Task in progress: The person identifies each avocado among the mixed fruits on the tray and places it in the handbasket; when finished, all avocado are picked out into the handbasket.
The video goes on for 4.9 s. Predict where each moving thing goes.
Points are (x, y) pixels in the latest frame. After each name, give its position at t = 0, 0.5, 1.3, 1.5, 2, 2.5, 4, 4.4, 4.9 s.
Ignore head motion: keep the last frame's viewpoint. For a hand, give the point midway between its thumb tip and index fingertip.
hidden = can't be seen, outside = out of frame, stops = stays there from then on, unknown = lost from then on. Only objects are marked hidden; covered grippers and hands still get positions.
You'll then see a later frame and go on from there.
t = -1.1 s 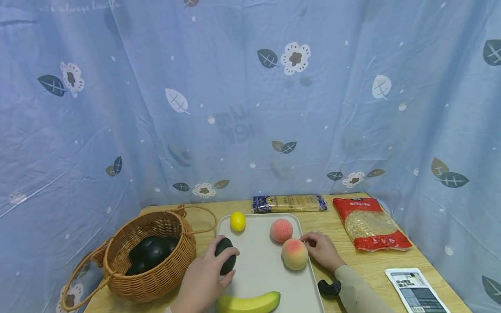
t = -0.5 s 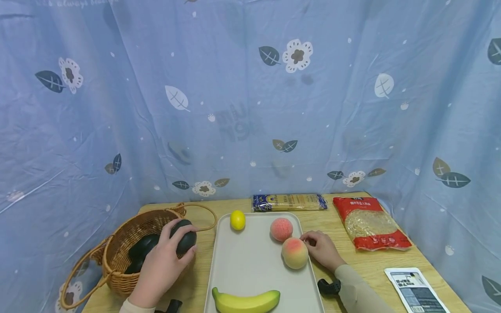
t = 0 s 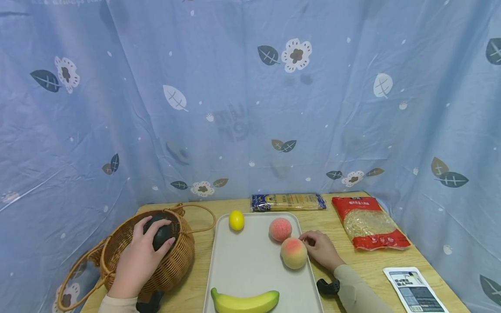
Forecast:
dark green avocado: (160, 232) (149, 234) (161, 229) (160, 231) (158, 230) stops
dark green avocado: hidden hidden hidden hidden outside outside outside (227, 282) (175, 242)
left hand: (172, 232) (160, 233) (159, 235) (163, 232) (189, 222) (222, 230) outside (240, 297) (188, 244)
right hand: (302, 243) (302, 243) (302, 243) (302, 243) (309, 224) (305, 214) (303, 241) stops

